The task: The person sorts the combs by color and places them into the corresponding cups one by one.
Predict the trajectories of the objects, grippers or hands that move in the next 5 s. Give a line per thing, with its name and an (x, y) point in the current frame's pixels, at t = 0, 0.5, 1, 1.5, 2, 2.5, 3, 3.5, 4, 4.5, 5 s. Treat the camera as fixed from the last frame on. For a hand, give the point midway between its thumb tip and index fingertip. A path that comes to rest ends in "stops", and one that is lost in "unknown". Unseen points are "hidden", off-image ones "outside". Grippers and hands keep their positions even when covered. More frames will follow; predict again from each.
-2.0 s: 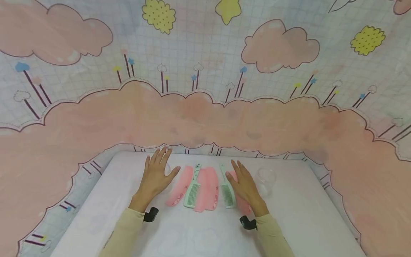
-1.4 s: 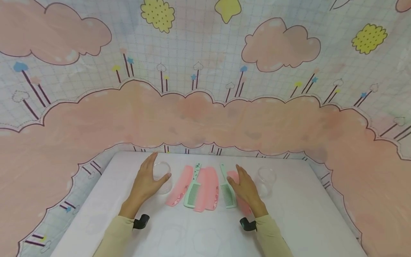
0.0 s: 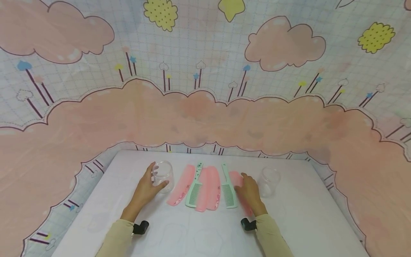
pink comb with flower print: (240, 193) (240, 194) (240, 195) (241, 193) (239, 185) (233, 179) (223, 173) (216, 169) (209, 164) (199, 155) (185, 150)
right hand: (234, 179) (235, 180) (236, 180) (239, 176) (238, 170) (233, 164) (225, 160) (219, 158) (211, 155) (203, 149) (189, 144)

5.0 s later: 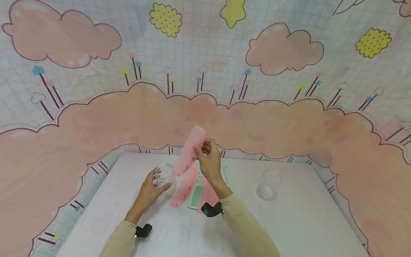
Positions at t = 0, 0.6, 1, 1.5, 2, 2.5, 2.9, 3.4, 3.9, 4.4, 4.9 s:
pink comb with flower print: (189, 151) (179, 151) (174, 152) (169, 158) (167, 163) (166, 167) (166, 168) stops
right hand: (193, 145) (183, 144) (177, 145) (171, 150) (168, 155) (166, 160) (167, 163) (168, 161) (172, 159) (182, 159) (194, 155)

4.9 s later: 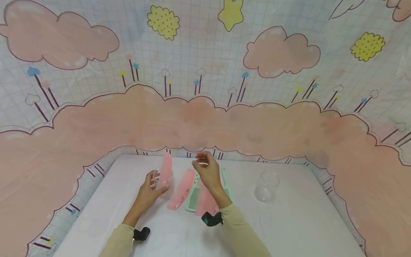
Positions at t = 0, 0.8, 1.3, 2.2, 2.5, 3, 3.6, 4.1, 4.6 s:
pink comb with flower print: (213, 200) (213, 200) (213, 200) (213, 200) (213, 200) (213, 200) (215, 191) (216, 189) (220, 188)
right hand: (190, 158) (207, 167) (213, 171) (214, 170) (213, 173) (211, 180) (210, 179) (212, 178) (214, 176)

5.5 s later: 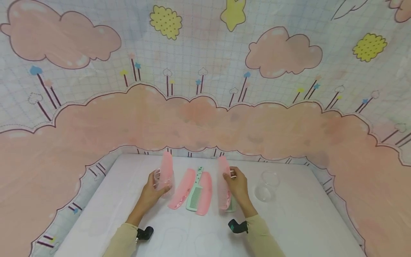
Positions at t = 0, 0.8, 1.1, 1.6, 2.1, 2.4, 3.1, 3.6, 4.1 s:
pink comb with flower print: (223, 183) (224, 174) (220, 173) (211, 174) (201, 172) (195, 166) (183, 161) (178, 156) (174, 154)
right hand: (221, 171) (223, 164) (219, 164) (210, 165) (200, 164) (194, 161) (183, 157) (179, 152) (174, 151)

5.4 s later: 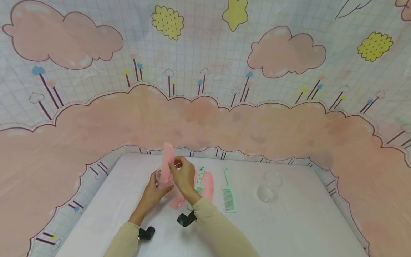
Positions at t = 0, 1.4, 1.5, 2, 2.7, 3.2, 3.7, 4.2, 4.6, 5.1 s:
right hand: (167, 161) (168, 169) (169, 168) (175, 168) (189, 165) (200, 164) (209, 169) (210, 174) (210, 177) (205, 182)

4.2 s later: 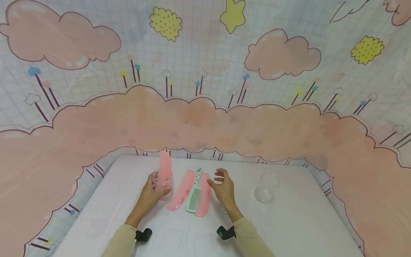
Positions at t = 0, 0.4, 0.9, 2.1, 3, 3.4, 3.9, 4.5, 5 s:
plain pink comb: (204, 195) (204, 195) (205, 195) (205, 195) (207, 192) (211, 194) (214, 191) (212, 185) (208, 181)
right hand: (208, 175) (207, 178) (202, 183) (202, 186) (205, 183) (208, 183) (209, 180) (210, 176) (205, 173)

